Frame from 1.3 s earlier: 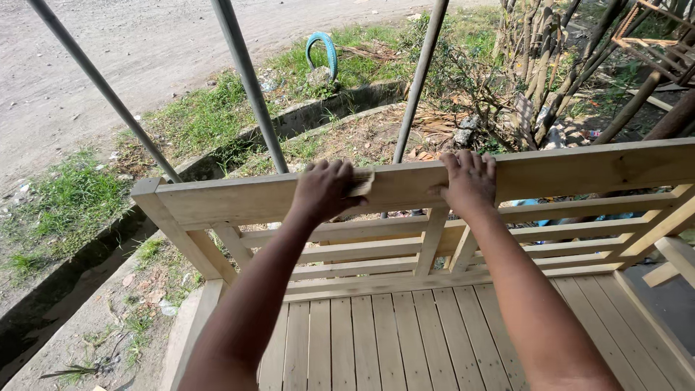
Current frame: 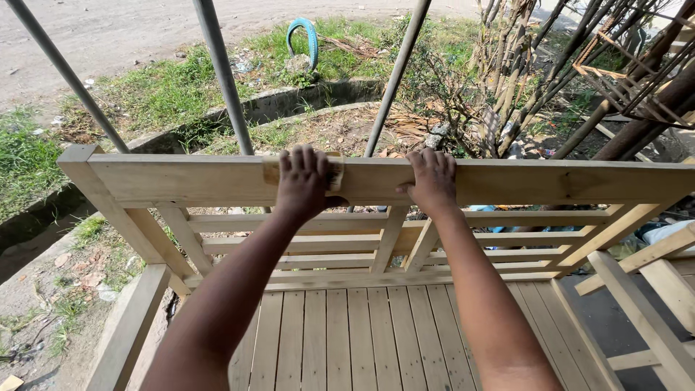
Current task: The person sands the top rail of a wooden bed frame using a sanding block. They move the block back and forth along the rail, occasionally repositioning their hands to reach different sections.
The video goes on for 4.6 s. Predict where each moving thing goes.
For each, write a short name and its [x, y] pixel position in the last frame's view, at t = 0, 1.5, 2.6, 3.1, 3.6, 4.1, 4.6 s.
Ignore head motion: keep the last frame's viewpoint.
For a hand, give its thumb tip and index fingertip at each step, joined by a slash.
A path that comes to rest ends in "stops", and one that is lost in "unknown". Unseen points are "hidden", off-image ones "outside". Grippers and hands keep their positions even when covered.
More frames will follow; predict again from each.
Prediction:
folded sandpaper sheet: [308, 173] [210, 171] [220, 174] [264, 167] [237, 171] [202, 167] [250, 165]
left hand: [347, 205]/[317, 153] [269, 200]/[225, 154] [266, 178]/[240, 156] [282, 167]/[278, 156] [256, 158]/[243, 164] [211, 139]/[207, 160] [257, 141]/[244, 164]
right hand: [398, 190]/[408, 158] [419, 190]/[434, 157] [425, 194]/[444, 159] [308, 201]/[313, 153] stops

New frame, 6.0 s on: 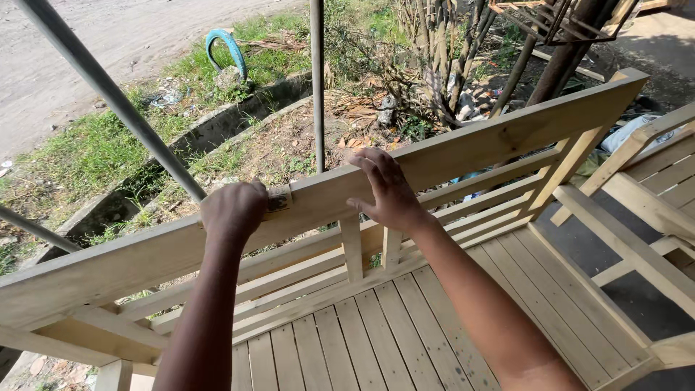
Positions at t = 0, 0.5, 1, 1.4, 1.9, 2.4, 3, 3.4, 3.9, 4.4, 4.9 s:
folded sandpaper sheet: [258, 203] [503, 127] [312, 185] [494, 128] [409, 153] [254, 224] [187, 225] [125, 242] [94, 261] [59, 277] [124, 248]
left hand: [254, 179]/[250, 210] [500, 114]/[495, 121] [308, 163]/[302, 194] [495, 112]/[477, 129] [419, 155]/[400, 134] [272, 213]/[246, 195] [208, 223]/[170, 221] [147, 238]/[105, 232] [120, 251]/[80, 251] [78, 258]/[36, 284] [137, 234]/[89, 256]
right hand: [351, 203]/[353, 161] [521, 149]/[543, 108] [496, 146]/[521, 99] [510, 144]/[532, 98] [515, 135]/[514, 106] [483, 110]/[484, 118] [379, 149]/[381, 150] [352, 154]/[356, 151] [269, 179]/[280, 183] [233, 189]/[252, 192] [222, 192]/[242, 195]

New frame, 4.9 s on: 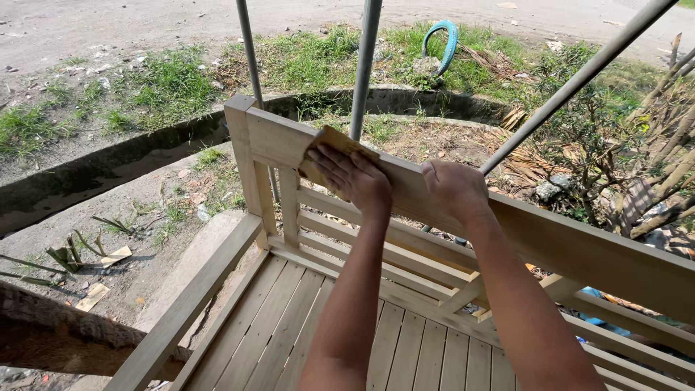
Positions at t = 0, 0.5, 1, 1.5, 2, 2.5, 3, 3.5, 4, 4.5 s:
folded sandpaper sheet: [338, 155] [376, 174] [321, 154] [288, 135] [256, 119] [226, 131] [237, 147] [229, 164] [234, 122] [229, 136]
left hand: [353, 153]/[316, 144] [391, 173]/[357, 158] [333, 153]/[299, 139] [307, 137]/[273, 127] [270, 118]/[239, 111] [248, 136]/[225, 135] [244, 136]/[220, 141] [239, 151]/[224, 154] [244, 142]/[222, 140] [242, 144]/[222, 138]
right hand: [427, 164]/[433, 177] [426, 163]/[433, 178] [374, 147]/[382, 158] [365, 143]/[372, 151] [370, 143]/[377, 155] [346, 135]/[356, 147] [327, 134]/[337, 147] [298, 128]/[319, 138] [301, 128]/[321, 136] [299, 135]/[306, 118]

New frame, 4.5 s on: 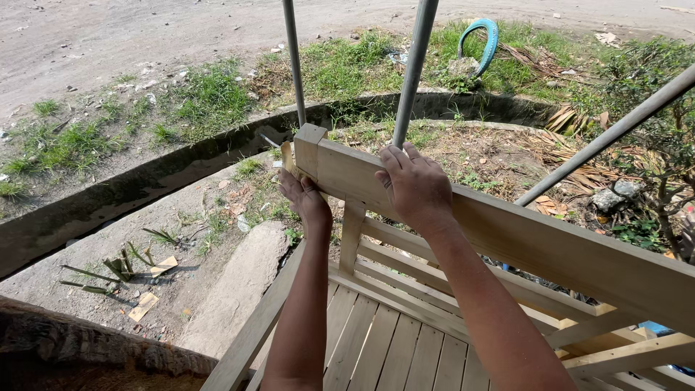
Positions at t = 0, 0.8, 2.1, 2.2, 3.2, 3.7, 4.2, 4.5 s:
folded sandpaper sheet: [289, 163] [302, 180] [301, 187] [299, 166] [306, 183] [287, 142] [318, 171] [314, 166]
left hand: [303, 172]/[280, 165] [305, 170]/[287, 163] [301, 180]/[303, 174] [303, 172]/[298, 164] [309, 182]/[290, 171] [315, 161]/[291, 142] [368, 192]/[321, 167] [353, 209]/[332, 172]
right hand: [376, 170]/[383, 149] [357, 194]/[368, 147] [350, 201]/[357, 146] [351, 202]/[358, 148] [366, 196]/[360, 146] [395, 225]/[375, 198] [446, 270]/[450, 242] [444, 276]/[449, 242]

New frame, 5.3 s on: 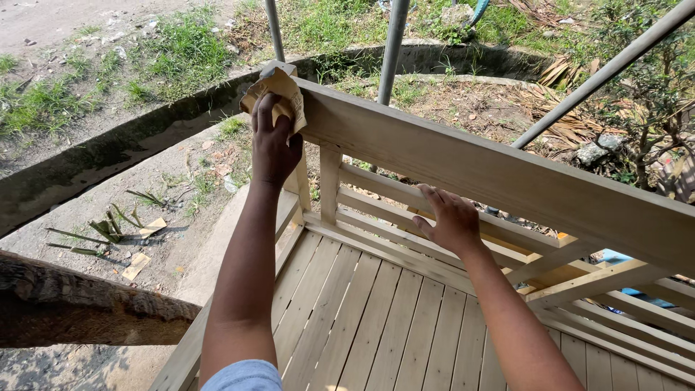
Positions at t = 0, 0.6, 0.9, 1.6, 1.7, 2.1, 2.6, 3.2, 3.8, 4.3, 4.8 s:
folded sandpaper sheet: [275, 99] [341, 152] [285, 137] [293, 132] [279, 133] [299, 138] [361, 154] [283, 113] [375, 135] [449, 178] [443, 181]
left hand: [291, 132]/[290, 123] [360, 160]/[337, 141] [318, 141]/[318, 144] [323, 138]/[330, 137] [312, 135]/[329, 140] [331, 145]/[337, 144] [366, 155]/[342, 140] [332, 133]/[329, 128] [383, 144]/[365, 120] [468, 189]/[445, 170] [466, 174]/[433, 167]
right hand: [415, 218]/[423, 187] [416, 219]/[422, 187] [421, 221]/[423, 187] [422, 223]/[422, 186] [423, 223]/[422, 187] [422, 225]/[422, 187] [423, 228]/[420, 184] [487, 199]/[489, 182] [510, 170]/[528, 154] [561, 195]/[601, 179] [568, 200]/[600, 176]

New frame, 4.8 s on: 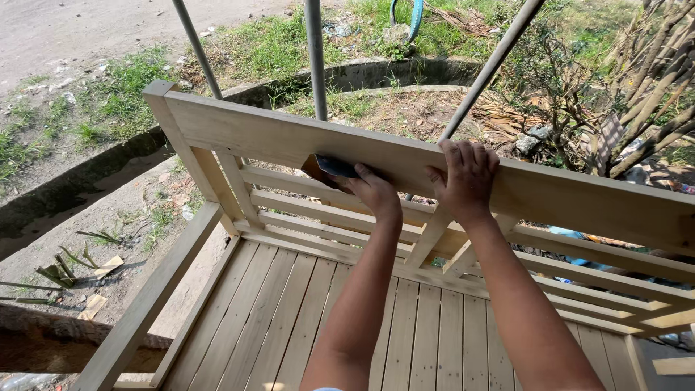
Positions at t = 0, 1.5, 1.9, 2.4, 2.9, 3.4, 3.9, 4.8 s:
folded sandpaper sheet: [331, 171] [397, 197] [285, 161] [237, 147] [241, 149] [250, 150] [232, 142] [455, 197]
left hand: [347, 161]/[323, 160] [403, 181]/[420, 167] [296, 151]/[314, 142] [251, 145]/[246, 145] [263, 152]/[265, 152] [272, 150]/[283, 152] [259, 150]/[246, 137] [447, 214]/[467, 202]
right hand: [425, 171]/[441, 146] [438, 156]/[438, 140] [433, 155]/[435, 138] [432, 157]/[436, 140] [431, 157]/[438, 142] [431, 162]/[439, 143] [481, 171]/[486, 150] [481, 170]/[480, 153]

